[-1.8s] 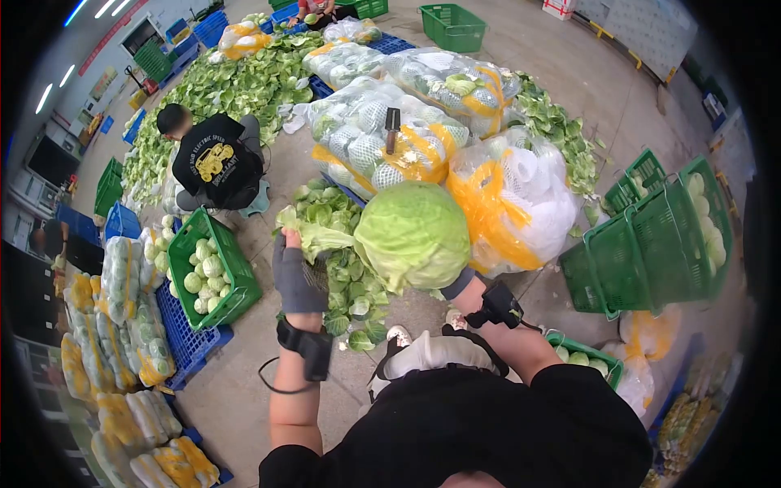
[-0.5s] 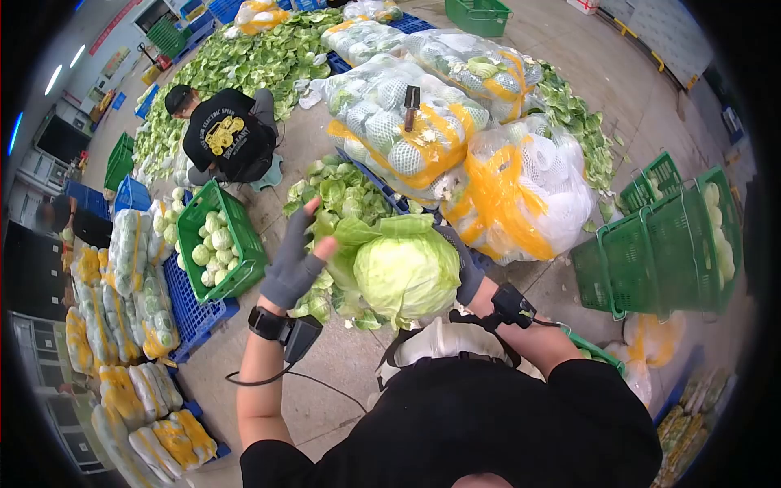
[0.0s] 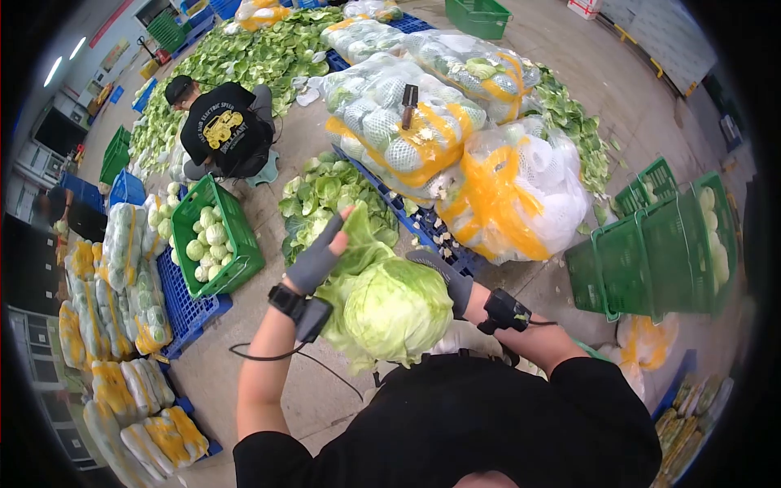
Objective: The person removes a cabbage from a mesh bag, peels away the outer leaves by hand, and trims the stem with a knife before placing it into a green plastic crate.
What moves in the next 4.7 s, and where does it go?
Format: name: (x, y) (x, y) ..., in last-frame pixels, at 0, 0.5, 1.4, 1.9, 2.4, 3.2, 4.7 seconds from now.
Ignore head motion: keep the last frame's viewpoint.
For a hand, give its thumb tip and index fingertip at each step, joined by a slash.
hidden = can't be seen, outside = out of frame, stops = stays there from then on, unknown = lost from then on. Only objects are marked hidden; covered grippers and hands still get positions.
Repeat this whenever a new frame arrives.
pale trimmed cabbage: (390, 310) (400, 245) (419, 243) (425, 193) (416, 192) (334, 213) (426, 238)
large green cabbage leaf: (358, 244) (356, 252) (336, 225) hidden hidden hidden hidden
large green cabbage leaf: hidden (386, 307) (407, 319) (388, 286) hidden hidden hidden
left hand: (359, 242)/(359, 222) (351, 254)/(341, 237) (308, 228)/(317, 230) (377, 258)/(365, 201) (379, 257)/(342, 177) (297, 282)/(281, 224) (398, 247)/(379, 233)
right hand: (417, 263)/(401, 262) (449, 223)/(411, 222) (474, 224)/(429, 219) (478, 179)/(427, 166) (406, 246)/(400, 199) (396, 170)/(349, 185) (468, 210)/(423, 198)

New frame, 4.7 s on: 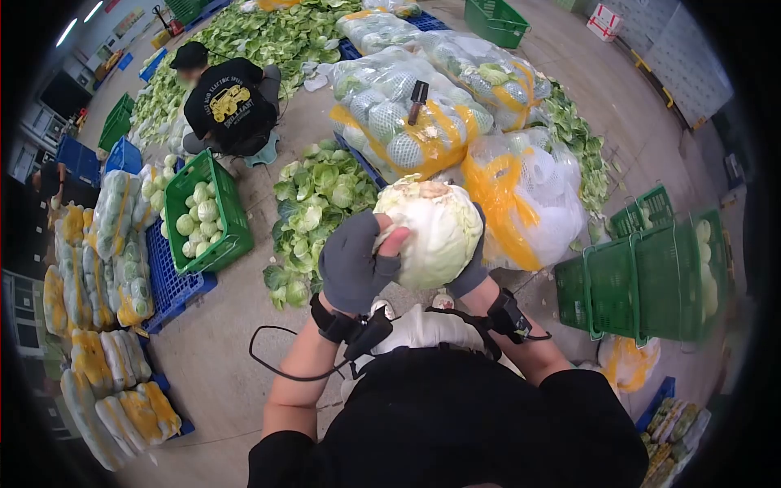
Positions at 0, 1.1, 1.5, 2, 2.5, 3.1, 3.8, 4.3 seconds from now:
pale trimmed cabbage: (427, 232) (405, 236) (336, 197) (302, 222) (305, 248) (376, 145) (401, 115) (407, 117)
wooden-handled slotted knife: (417, 100) (417, 100) (417, 100) (417, 100) (417, 100) (417, 100) (420, 92) (443, 115)
left hand: (399, 237)/(380, 221) (278, 204)/(275, 178) (297, 205)/(336, 188) (295, 230)/(319, 214) (261, 263)/(277, 194) (375, 167)/(347, 112) (408, 134)/(386, 103) (410, 136)/(393, 104)
right hand: (471, 208)/(427, 192) (427, 199)/(387, 191) (450, 180)/(400, 192) (337, 224)/(339, 191) (339, 239)/(330, 220) (396, 146)/(389, 141) (413, 111)/(424, 118) (444, 142)/(454, 138)

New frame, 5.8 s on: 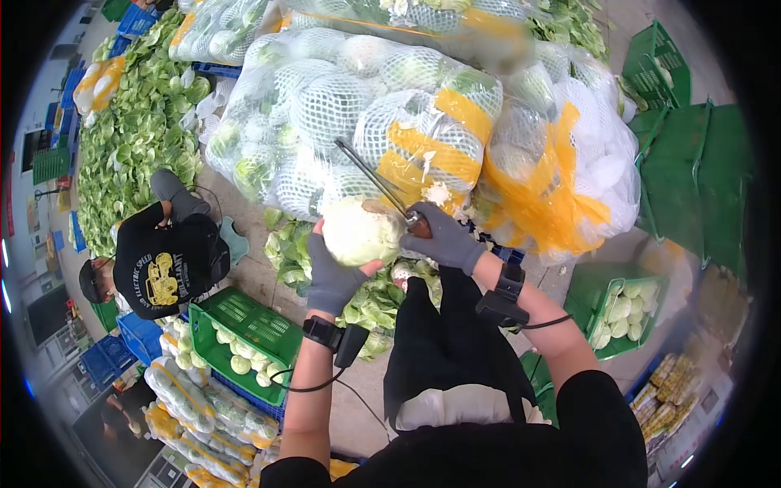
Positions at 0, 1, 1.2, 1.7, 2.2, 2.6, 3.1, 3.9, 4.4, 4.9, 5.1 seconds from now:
pale trimmed cabbage: (362, 232) (366, 235) (374, 237) (368, 238) (364, 245) (407, 315) hidden hidden hidden hidden hidden
wooden-handled slotted knife: (381, 187) (355, 210) (373, 195) (354, 209) (374, 204) (567, 306) (627, 379) (697, 381) hidden hidden hidden
left hand: (381, 266)/(323, 220) (377, 261)/(334, 225) (388, 272)/(336, 232) (380, 272)/(330, 229) (377, 291)/(328, 239) (360, 351)/(431, 341) unknown
right hand: (405, 243)/(408, 210) (405, 226)/(407, 217) (410, 217)/(414, 211) (404, 226)/(406, 218) (402, 249)/(406, 236) (521, 350)/(523, 336) (591, 401)/(590, 391) (682, 382)/(682, 379) unknown

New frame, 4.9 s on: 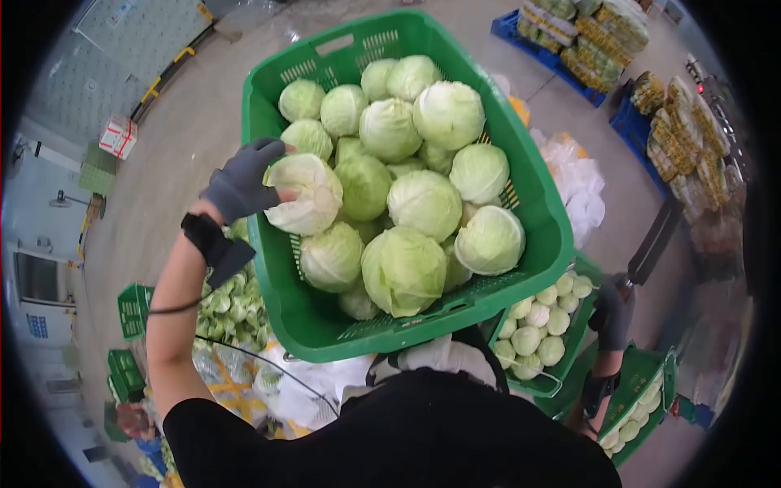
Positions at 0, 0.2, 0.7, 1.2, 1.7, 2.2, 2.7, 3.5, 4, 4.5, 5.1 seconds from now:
pale trimmed cabbage: (303, 194) (301, 193) (301, 193) (301, 193) (301, 193) (301, 193) (301, 193) (306, 192) (325, 63) (344, 63) (344, 63)
wooden-handled slotted knife: (647, 254) (643, 218) (621, 167) (576, 243) (588, 277) (576, 172) (602, 214) (616, 224) (614, 219) (619, 228) (619, 227)
cabbage with brownish stem: (331, 257) (345, 262) (344, 256) (332, 258) (332, 258) (332, 258) (345, 248) (332, 258) stops
metal wire crate handle: hidden hidden hidden hidden (417, 366) (402, 249) (418, 250) (416, 257) stops
left hand: (292, 206)/(294, 150) (343, 278)/(359, 228) (356, 285)/(365, 242) (279, 281)/(275, 275) (261, 331)/(301, 333) (244, 291)/(244, 271) (331, 265)/(346, 249) (288, 219)/(298, 153) (319, 62)/(311, 40) (255, 65)/(250, 68) (242, 78)/(262, 87)
right hand: (605, 287)/(607, 283) (605, 253)/(608, 247) (588, 220)/(586, 213) (546, 284)/(541, 275) (565, 315)/(562, 301) (572, 215)/(561, 197) (570, 239)/(558, 215) (594, 256)/(584, 227) (585, 253)/(582, 223) (595, 252)/(588, 233) (593, 256)/(589, 234)

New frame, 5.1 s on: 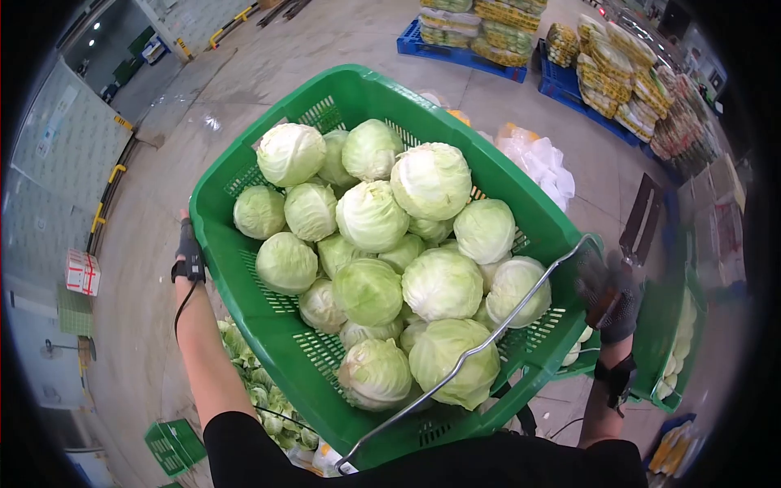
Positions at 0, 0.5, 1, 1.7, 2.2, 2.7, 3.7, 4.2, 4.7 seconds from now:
wooden-handled slotted knife: (636, 234) (635, 233) (637, 225) (643, 222) (648, 220) (638, 278) outside outside outside
pale green cabbage: (372, 149) (372, 149) (372, 149) (372, 149) (372, 149) (372, 149) (383, 146) (332, 110) (357, 120)
left hand: (185, 209)/(210, 210) (208, 243)/(219, 245) (201, 236)/(210, 233) (255, 342)/(223, 318) (252, 337)/(223, 310) (214, 263)/(194, 256) (379, 152)/(393, 115) (306, 105)/(343, 91) (345, 112)/(363, 101)
right hand: (622, 272)/(610, 250) (620, 276)/(610, 247) (629, 265)/(610, 246) (612, 265)/(596, 245) (609, 271)/(605, 251) (598, 293)/(599, 290) outside (429, 484)/(450, 480) (432, 485)/(451, 481)

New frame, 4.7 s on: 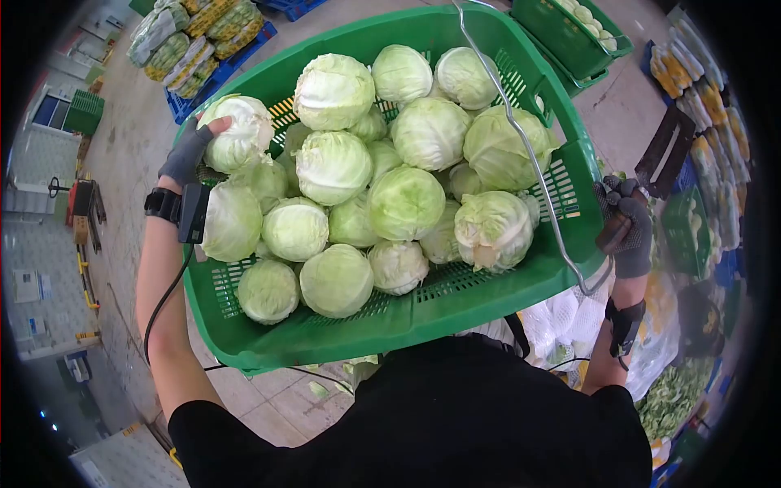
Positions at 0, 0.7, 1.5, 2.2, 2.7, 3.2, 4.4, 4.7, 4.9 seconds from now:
wooden-handled slotted knife: (660, 163) (657, 159) hidden hidden hidden (655, 163) (663, 180) stops
pale green cabbage: (236, 133) (409, 268) stops
metal wire crate handle: hidden hidden hidden hidden (197, 255) (225, 226) stops
small green leaf scrap: hidden hidden hidden hidden (141, 143) (213, 130) hidden hidden hidden
left hand: (227, 119)/(225, 111) (269, 206)/(257, 138) (181, 194)/(156, 166) (228, 334)/(241, 334) (182, 356)/(191, 335) (191, 183)/(182, 152) (209, 180)/(215, 158) (228, 177)/(233, 156) (209, 178)/(208, 172)
right hand: (624, 203)/(624, 186) (625, 202)/(623, 184) (627, 197)/(627, 181) (628, 197)/(627, 181) (629, 195)/(628, 181) (629, 195)/(627, 182) (637, 197)/(639, 194) stops

